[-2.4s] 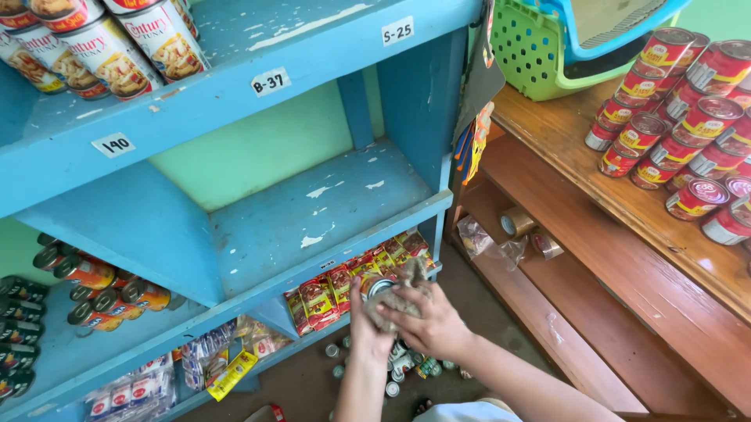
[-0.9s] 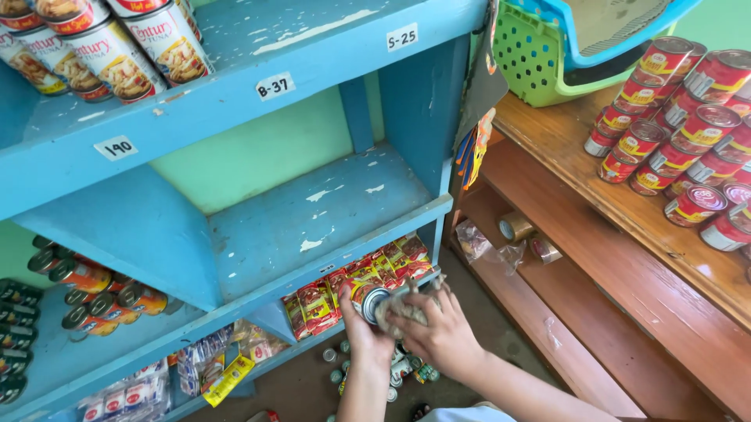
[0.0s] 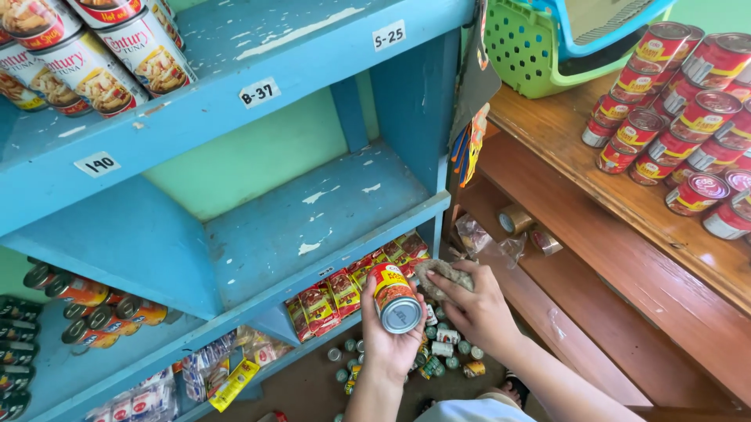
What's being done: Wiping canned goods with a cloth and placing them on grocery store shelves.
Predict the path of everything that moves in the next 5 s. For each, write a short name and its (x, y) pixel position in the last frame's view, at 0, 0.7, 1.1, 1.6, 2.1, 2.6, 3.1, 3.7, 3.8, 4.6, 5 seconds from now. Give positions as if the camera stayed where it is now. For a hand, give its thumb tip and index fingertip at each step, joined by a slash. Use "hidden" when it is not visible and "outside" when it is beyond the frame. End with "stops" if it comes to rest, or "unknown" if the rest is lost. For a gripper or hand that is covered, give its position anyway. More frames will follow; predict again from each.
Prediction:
red and yellow Karne Norte can: (394, 299) (383, 296) (376, 297) (357, 299) (387, 299) (396, 294) (392, 309) (391, 313) (390, 312) (390, 324) (403, 338)
grey-brown wiping cloth: (444, 279) (437, 305) (449, 271) (438, 285) (437, 294) (404, 327) (424, 275) (423, 283) (423, 284) (426, 307) (438, 311)
left hand: (371, 280)/(393, 272) (358, 282)/(384, 276) (346, 288)/(373, 275) (326, 296)/(366, 272) (371, 299)/(379, 273) (389, 298)/(383, 269) (397, 308)/(375, 276) (407, 313)/(381, 278) (407, 315)/(380, 279) (413, 335)/(391, 290) (417, 337)/(407, 297)
right hand: (448, 304)/(431, 274) (442, 335)/(421, 310) (446, 298)/(438, 270) (441, 316)/(427, 289) (441, 307)/(431, 281) (395, 349)/(387, 339) (413, 300)/(410, 270) (426, 303)/(413, 278) (428, 306)/(415, 281) (427, 327)/(421, 302) (442, 334)/(434, 310)

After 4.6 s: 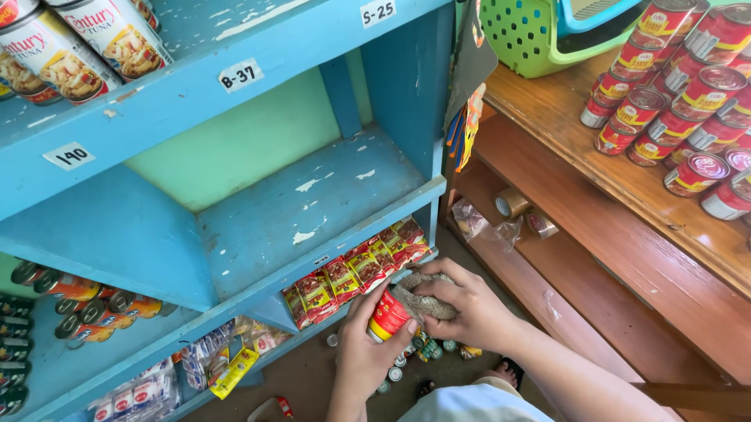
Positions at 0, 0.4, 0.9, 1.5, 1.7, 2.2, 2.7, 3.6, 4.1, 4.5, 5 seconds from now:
red and yellow Karne Norte can: (388, 316) (403, 330) (407, 335) (408, 325) (404, 317) (397, 337) (405, 333) (394, 352) (387, 337) (433, 282) (498, 251)
grey-brown wiping cloth: (425, 299) (437, 303) (444, 290) (439, 290) (431, 291) (435, 296) (444, 300) (436, 299) (418, 288) (540, 184) (548, 88)
left hand: (413, 326)/(389, 282) (416, 329)/(406, 288) (389, 305)/(415, 302) (388, 304)/(401, 282) (399, 305)/(391, 277) (358, 304)/(423, 308) (400, 330)/(392, 294) (369, 341)/(425, 329) (376, 334)/(392, 306) (420, 282)/(436, 237) (525, 261)/(456, 235)
right hand: (427, 319)/(420, 294) (442, 325)/(433, 301) (449, 309)/(439, 288) (443, 310)/(436, 289) (435, 310)/(429, 288) (439, 304)/(429, 285) (444, 310)/(435, 287) (431, 315)/(423, 293) (423, 314)/(408, 288) (549, 208)/(538, 171) (524, 127)/(516, 101)

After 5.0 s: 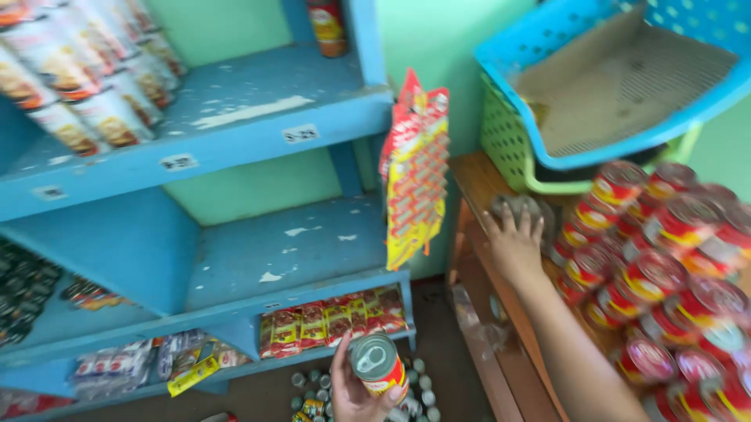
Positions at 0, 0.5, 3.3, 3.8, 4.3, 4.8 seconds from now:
red and yellow Karne Norte can: (379, 368) (289, 283) hidden hidden hidden hidden
grey-brown wiping cloth: (520, 215) (444, 225) (529, 374) outside outside outside
left hand: (395, 390)/(351, 336) (334, 324)/(261, 295) (430, 344)/(439, 331) (722, 329)/(739, 270) outside outside
right hand: (484, 245)/(484, 218) (309, 296)/(288, 254) (564, 411)/(562, 375) outside outside outside

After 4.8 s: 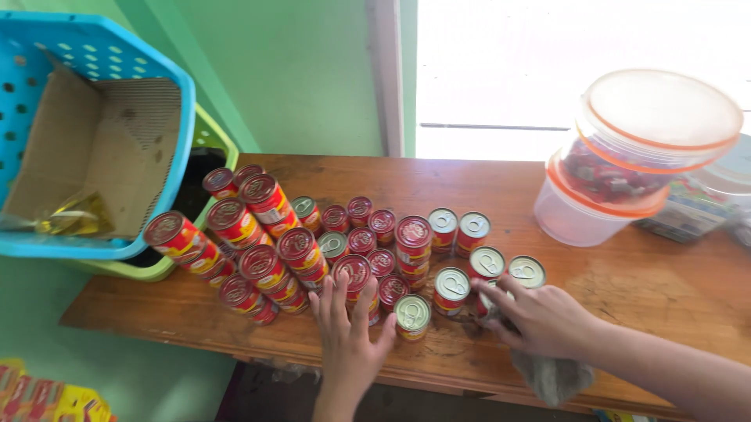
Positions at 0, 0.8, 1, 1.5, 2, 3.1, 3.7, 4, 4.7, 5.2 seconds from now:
grey-brown wiping cloth: (549, 369) outside (540, 406) outside outside outside outside outside outside outside
red and yellow can with silver pull-tab lid: (493, 305) (502, 381) (470, 385) outside outside outside outside outside outside outside
left hand: (397, 318)/(376, 280) (512, 407)/(493, 330) outside/(469, 342) outside/(412, 398) outside outside outside outside outside outside
right hand: (497, 330)/(477, 285) (527, 410)/(492, 356) (542, 373)/(524, 343) outside outside outside outside outside outside outside

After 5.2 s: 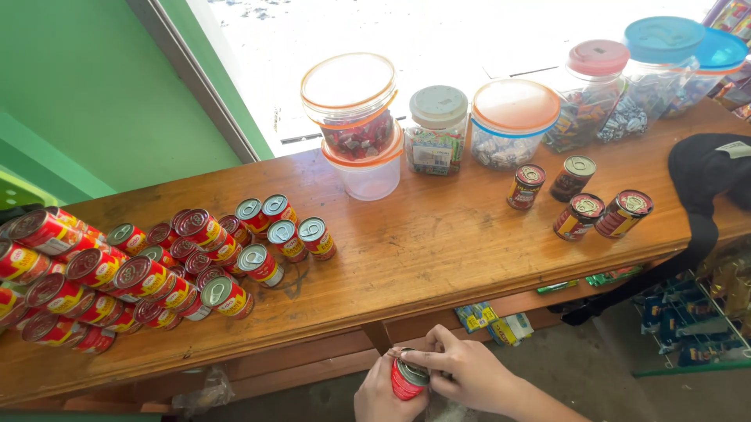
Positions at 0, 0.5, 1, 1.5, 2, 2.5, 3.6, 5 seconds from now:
grey-brown wiping cloth: (441, 401) outside outside outside outside outside (472, 384) (450, 411)
red and yellow can with silver pull-tab lid: (410, 376) (377, 397) outside outside outside outside (426, 388) (416, 391)
left hand: (426, 388)/(400, 348) (390, 411)/(361, 372) outside outside outside outside (443, 404)/(424, 358) (429, 404)/(405, 359)
right hand: (435, 378)/(406, 359) (404, 396)/(371, 384) outside outside outside outside (475, 364)/(469, 345) (434, 376)/(417, 356)

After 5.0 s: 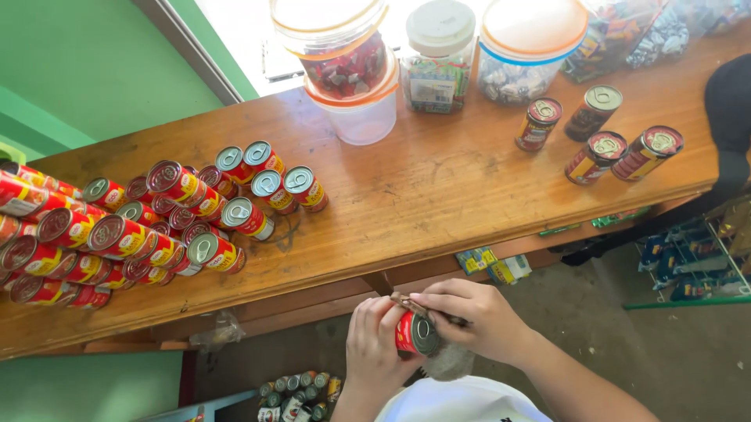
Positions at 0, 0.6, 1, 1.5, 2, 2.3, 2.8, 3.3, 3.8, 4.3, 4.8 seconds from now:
grey-brown wiping cloth: (449, 354) (451, 366) (450, 360) (474, 368) (467, 363) (466, 364) (454, 366) (469, 370) (472, 414) outside outside
red and yellow can with silver pull-tab lid: (415, 334) (406, 335) (413, 339) (428, 336) (427, 326) (424, 323) (417, 335) (437, 339) (462, 355) outside outside
left hand: (428, 345)/(404, 304) (417, 351)/(399, 310) (416, 350)/(407, 314) (422, 353)/(418, 308) (426, 336)/(435, 318) (426, 339)/(413, 303) (414, 330)/(410, 313) (434, 339)/(434, 314) (456, 351)/(466, 332) outside outside
right hand: (434, 321)/(417, 303) (425, 323)/(421, 313) (429, 326)/(426, 319) (443, 322)/(443, 315) (453, 316)/(454, 319) (451, 322)/(454, 323) (436, 329)/(441, 325) (456, 329)/(450, 321) (480, 367)/(483, 366) outside outside

